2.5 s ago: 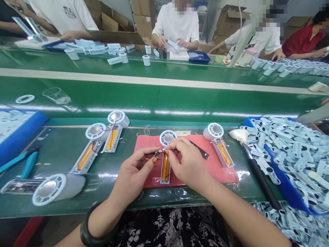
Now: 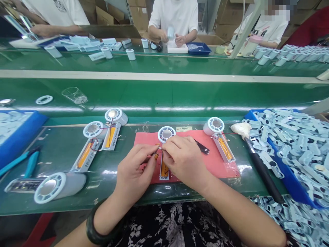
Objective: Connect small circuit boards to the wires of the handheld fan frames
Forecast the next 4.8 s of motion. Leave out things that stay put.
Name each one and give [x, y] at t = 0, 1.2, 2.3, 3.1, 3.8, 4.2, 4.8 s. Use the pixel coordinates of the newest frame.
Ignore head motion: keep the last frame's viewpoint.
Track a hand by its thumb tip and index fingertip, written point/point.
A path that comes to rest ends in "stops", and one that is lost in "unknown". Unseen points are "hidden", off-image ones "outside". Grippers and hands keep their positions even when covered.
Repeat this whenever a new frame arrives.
small black circuit board: [151, 157] [151, 158] [153, 156] [153, 157] [155, 158] [158, 153] [158, 153]
left hand: [155, 155]/[160, 149] [157, 156]/[162, 149] [159, 156]/[164, 148] [158, 157]/[162, 148] [157, 156]/[163, 149] [160, 153]/[160, 144] [161, 151]/[161, 144]

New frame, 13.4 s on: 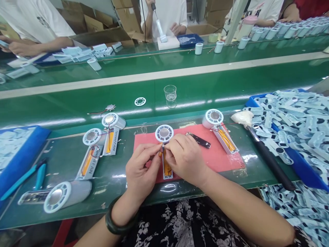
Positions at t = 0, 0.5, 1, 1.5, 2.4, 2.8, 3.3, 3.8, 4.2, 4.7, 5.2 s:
light blue handheld fan frame with orange battery: [166, 151] [166, 151] [166, 151] [166, 151] [166, 151] [166, 151] [166, 151] [166, 151] [166, 151] [170, 142] [172, 137]
small black circuit board: [157, 153] [157, 153] [156, 153] [155, 152] [158, 151] [158, 151] [157, 150] [161, 139] [165, 130] [177, 134] [185, 134]
left hand: [158, 153]/[164, 146] [157, 153]/[164, 147] [158, 153]/[162, 145] [158, 153]/[162, 145] [159, 154]/[160, 147] [160, 153]/[161, 147] [159, 153]/[157, 142] [160, 150]/[178, 153] [153, 139]/[166, 141] [162, 140]/[170, 130] [156, 145]/[169, 140]
right hand: [168, 145]/[168, 151] [168, 146]/[167, 150] [168, 145]/[166, 149] [167, 146]/[165, 149] [168, 146]/[166, 151] [169, 146]/[165, 151] [169, 144]/[167, 146] [174, 122]/[150, 118] [164, 123]/[162, 123] [185, 138]/[189, 133] [185, 138]/[190, 137]

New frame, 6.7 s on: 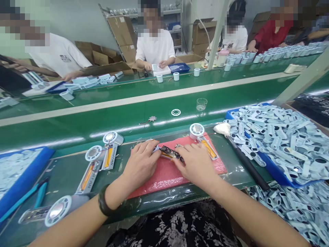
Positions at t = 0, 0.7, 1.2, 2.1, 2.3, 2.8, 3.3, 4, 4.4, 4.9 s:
light blue handheld fan frame with orange battery: [161, 152] [159, 151] [160, 152] [143, 146] stops
small black circuit board: [172, 153] [168, 152] [169, 155] [149, 150] stops
light blue handheld fan frame with orange battery: [203, 141] [203, 141] [203, 141] [203, 141] [203, 141] [208, 141] [194, 147] [190, 150] stops
small black circuit board: [177, 146] [177, 146] [177, 146] [181, 147] [181, 148] [180, 161] [178, 161] [174, 146] [175, 157] [172, 154]
left hand: [153, 155]/[160, 153] [158, 154]/[161, 145] [159, 153]/[162, 153] [142, 142]/[148, 145] [148, 149]/[160, 139] [188, 148]/[182, 139] [191, 144]/[186, 147] [185, 145]/[180, 152] [186, 149]/[182, 143] [184, 151]/[181, 150]
right hand: [174, 158]/[177, 154] [174, 157]/[173, 153] [172, 162]/[171, 153] [185, 152]/[186, 149] [185, 151]/[184, 150] [202, 158]/[207, 145] [192, 165]/[194, 156] [186, 148]/[182, 147] [191, 147]/[189, 149] [189, 147]/[187, 148]

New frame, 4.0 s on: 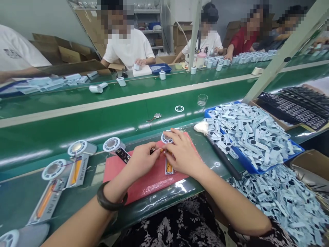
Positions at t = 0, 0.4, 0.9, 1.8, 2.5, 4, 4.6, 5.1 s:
small black circuit board: [153, 152] [154, 163] [150, 160] [155, 159] [155, 161] [158, 157] stops
left hand: [163, 150]/[160, 157] [165, 153]/[162, 146] [163, 155]/[161, 155] [169, 149]/[162, 150] [162, 158]/[158, 152] [164, 157]/[162, 147] [164, 157]/[164, 150] [164, 154]/[163, 147]
right hand: [166, 152]/[162, 151] [171, 150]/[169, 152] [169, 150]/[167, 152] [170, 149]/[167, 150] [170, 150]/[168, 153] [168, 148]/[163, 151] [169, 150]/[164, 152] [170, 148]/[166, 150]

